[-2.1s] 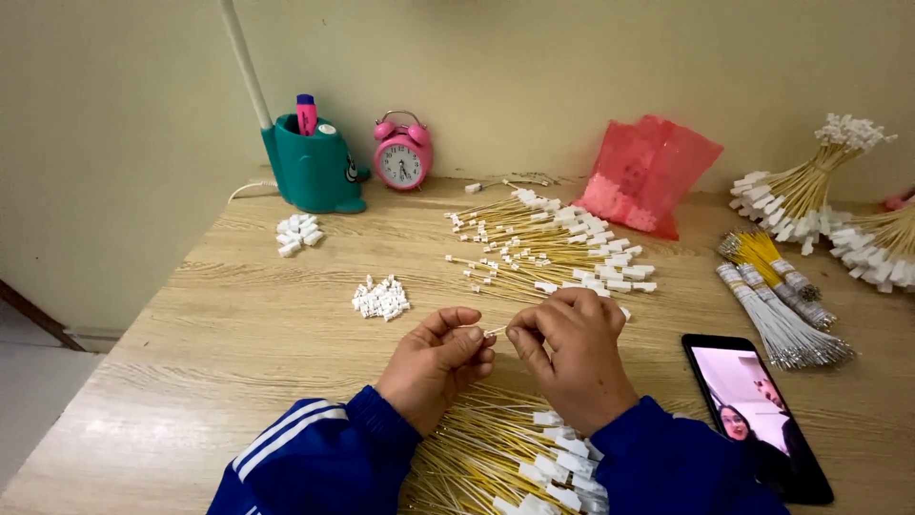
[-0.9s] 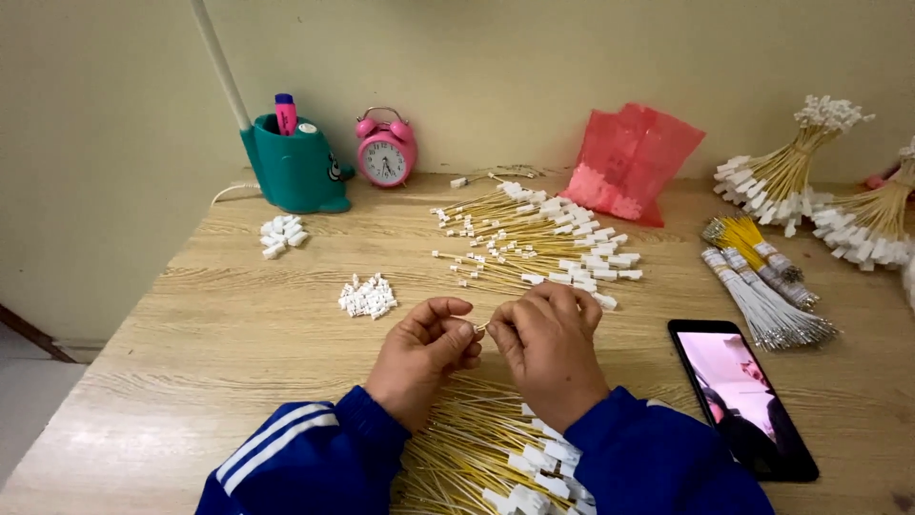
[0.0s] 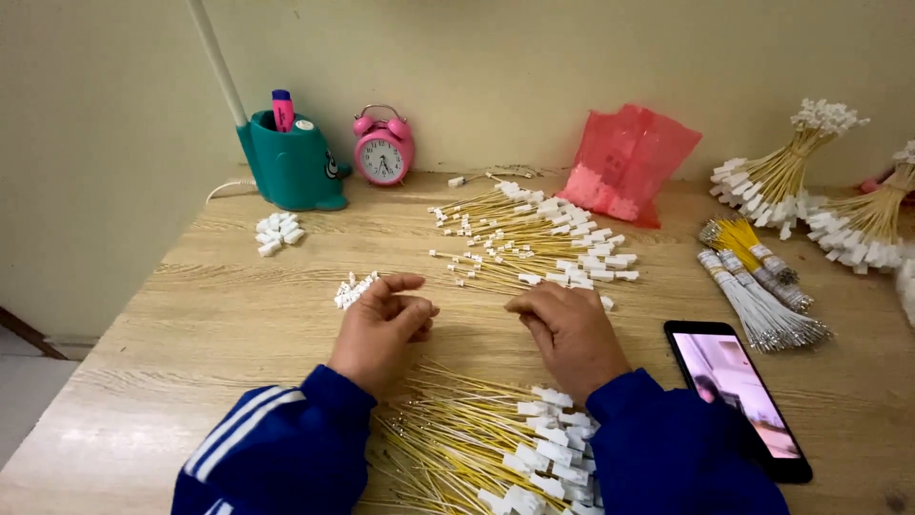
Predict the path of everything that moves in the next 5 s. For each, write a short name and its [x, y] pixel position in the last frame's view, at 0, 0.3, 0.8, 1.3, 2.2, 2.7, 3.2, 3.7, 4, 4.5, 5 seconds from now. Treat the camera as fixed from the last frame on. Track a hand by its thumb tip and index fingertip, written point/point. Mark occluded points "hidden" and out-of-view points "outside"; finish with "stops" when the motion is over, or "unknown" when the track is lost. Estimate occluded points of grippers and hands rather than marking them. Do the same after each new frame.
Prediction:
yellow and white wire pair with white plug: [493, 306] [496, 308] [490, 305] [487, 303] [493, 300] [491, 300] [490, 301] [502, 306] [504, 337] [507, 330] [498, 319]
left hand: [429, 307]/[422, 283] [434, 319]/[433, 295] [438, 313]/[438, 298] [426, 298]/[428, 287] [429, 307]/[431, 288] [426, 305]/[432, 297] [424, 296]/[433, 305] [434, 313]/[429, 293] [452, 335]/[459, 324] [459, 350]/[470, 344] [450, 321]/[450, 296]
right hand: [521, 313]/[512, 312] [545, 314]/[527, 308] [531, 319]/[510, 298] [547, 289]/[528, 297] [554, 294]/[557, 286] [551, 294]/[552, 287] [550, 294]/[552, 285] [562, 296]/[561, 295] [544, 338]/[549, 332] [535, 395]/[535, 385] [540, 321]/[540, 333]

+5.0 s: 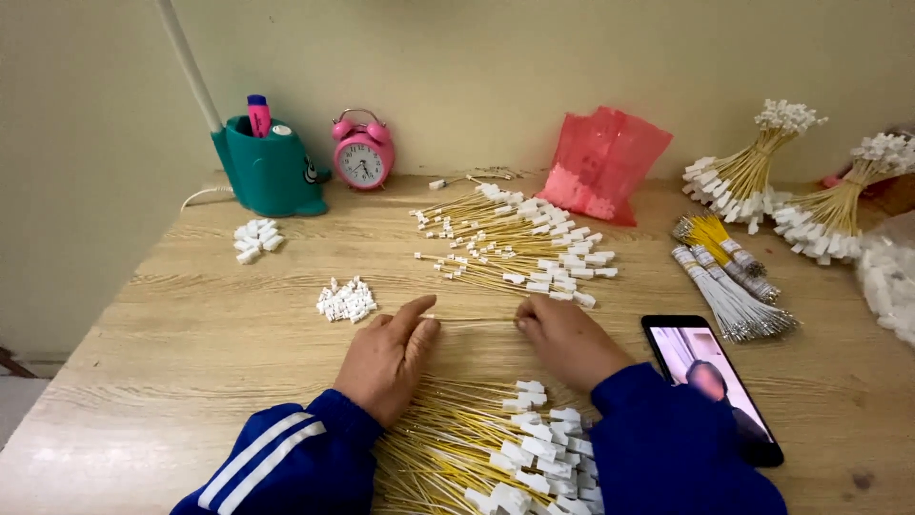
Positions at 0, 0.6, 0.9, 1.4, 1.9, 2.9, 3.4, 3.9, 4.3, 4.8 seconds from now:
yellow and white wire pair with white plug: [480, 319] [514, 258] hidden hidden hidden hidden hidden hidden hidden hidden
yellow and white wire pair with white plug: hidden hidden [489, 315] [483, 324] [479, 317] [475, 310] [481, 326] [503, 331] [515, 333] [513, 331]
left hand: [432, 323]/[433, 298] [471, 372]/[466, 372] [429, 311]/[433, 301] [412, 308]/[422, 301] [414, 309]/[422, 305] [409, 312]/[411, 293] [425, 321]/[431, 310] [445, 327]/[454, 323] [365, 300]/[368, 287] [377, 312]/[383, 305]
right hand: [522, 319]/[522, 331] [509, 274]/[512, 280] [514, 316]/[511, 312] [517, 322]/[514, 318] [525, 314]/[525, 285] [517, 320]/[524, 286] [516, 335]/[516, 306] [458, 330]/[457, 335] [476, 320]/[473, 330] [468, 331]/[470, 328]

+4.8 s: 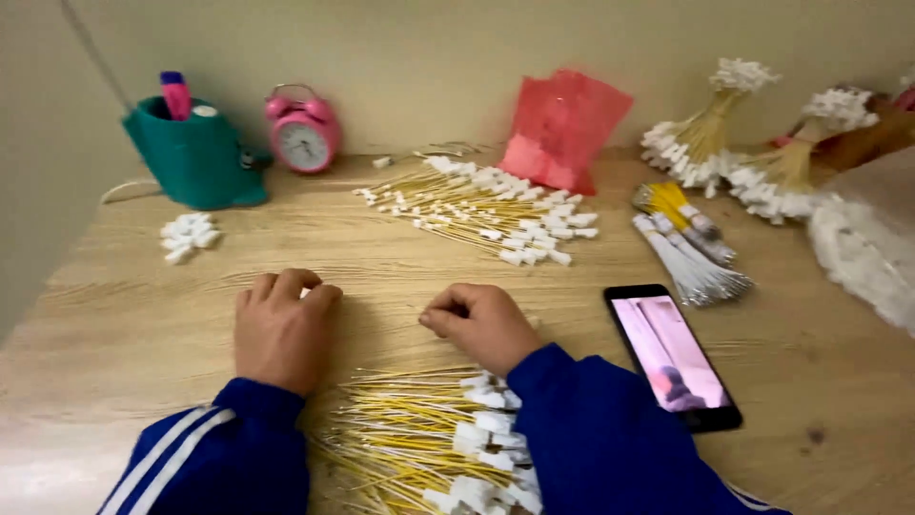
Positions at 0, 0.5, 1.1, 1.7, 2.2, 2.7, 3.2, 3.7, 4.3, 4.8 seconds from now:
left hand: [328, 307]/[335, 298] [401, 312]/[404, 299] [402, 314]/[404, 307] [408, 319]/[408, 304] [412, 322]/[408, 301] [407, 328]/[409, 312] [407, 325]/[410, 310] [411, 326]/[407, 303] [408, 328]/[412, 312] [407, 329]/[412, 313]

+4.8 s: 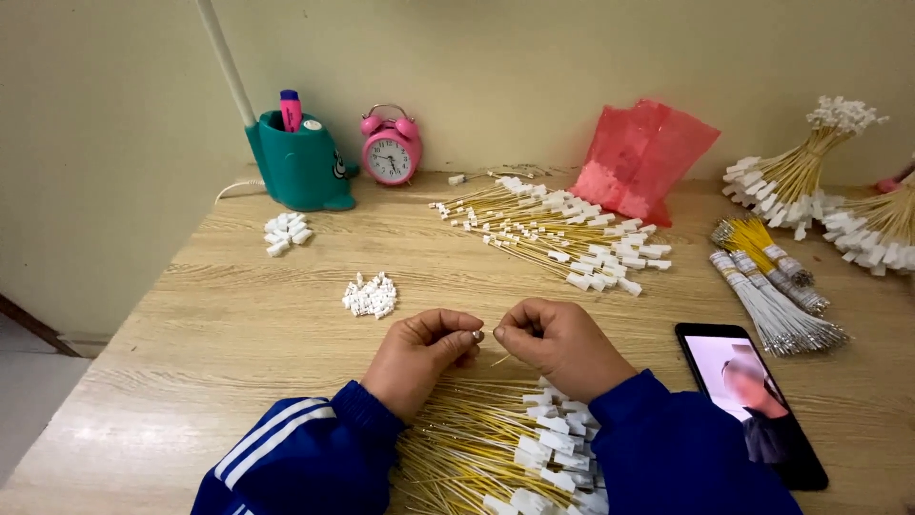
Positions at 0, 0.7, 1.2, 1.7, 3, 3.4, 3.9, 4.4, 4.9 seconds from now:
yellow and white wire pair with white plug: [535, 342] [536, 345] [529, 344] [523, 331] [517, 314] stops
right hand: [501, 336]/[502, 340] [499, 337]/[500, 340] [500, 334]/[499, 340] [495, 318]/[490, 322] [500, 321]/[500, 327] stops

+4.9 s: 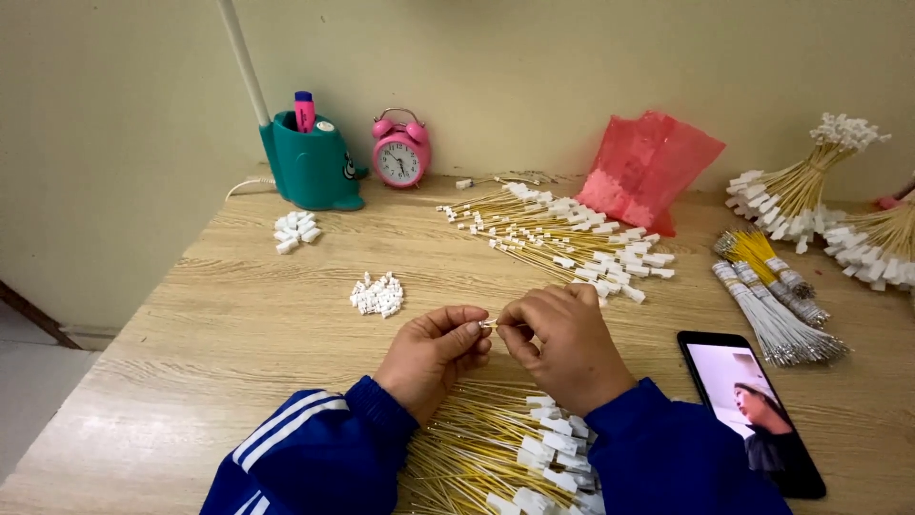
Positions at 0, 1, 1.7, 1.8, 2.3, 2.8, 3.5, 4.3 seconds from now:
yellow and white wire pair with white plug: [518, 319] [514, 316] [518, 302] [518, 304] [525, 285] [529, 304] [528, 306] [532, 293]
small white plastic connector: [483, 325] [485, 325] [488, 330] [488, 330] [474, 292] stops
left hand: [479, 326]/[484, 316] [482, 328]/[486, 318] [482, 332]/[487, 325] [483, 330]/[489, 324] [465, 298]/[472, 293] [448, 322]/[462, 303] [459, 327]/[466, 296] [468, 291]/[470, 288]
right hand: [501, 326]/[503, 331] [502, 322]/[509, 326] [493, 325]/[503, 337] [494, 331]/[504, 337] [569, 361]/[554, 341] [588, 349]/[584, 341] [589, 314]/[581, 296] [573, 307]/[568, 295]

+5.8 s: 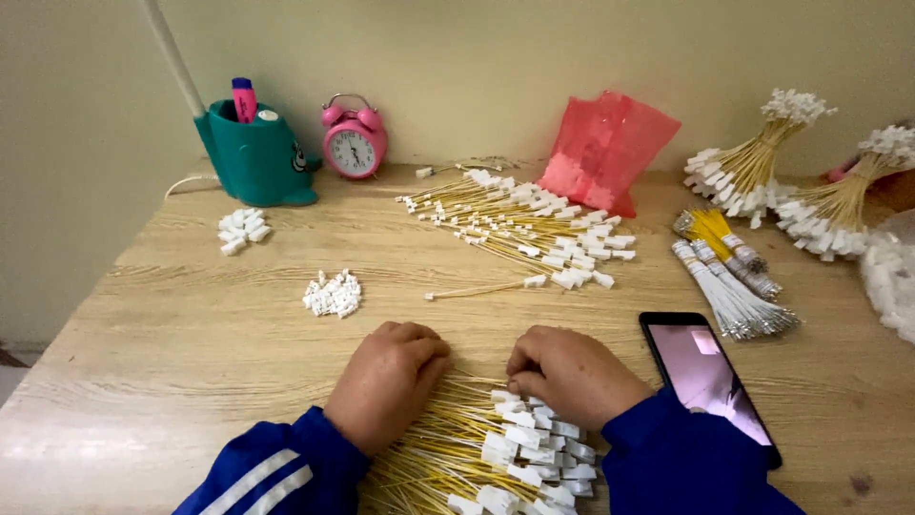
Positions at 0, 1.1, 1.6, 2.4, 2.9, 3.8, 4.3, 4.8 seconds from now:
yellow and white wire pair with white plug: hidden [490, 322] [492, 323] [489, 322] [487, 324] [486, 308] [517, 326] [534, 322]
left hand: [452, 357]/[449, 359] [426, 322]/[439, 318] [418, 329]/[425, 309] [401, 304]/[418, 303] [417, 327]/[414, 304] [436, 322]/[430, 303] [377, 271]/[368, 254] [409, 310]/[386, 276]
right hand: [512, 386]/[518, 381] [542, 330]/[532, 308] [542, 328]/[539, 287] [538, 328]/[536, 293] [535, 329]/[533, 290] [473, 311]/[468, 301] [479, 314]/[476, 321] [495, 306]/[493, 315]

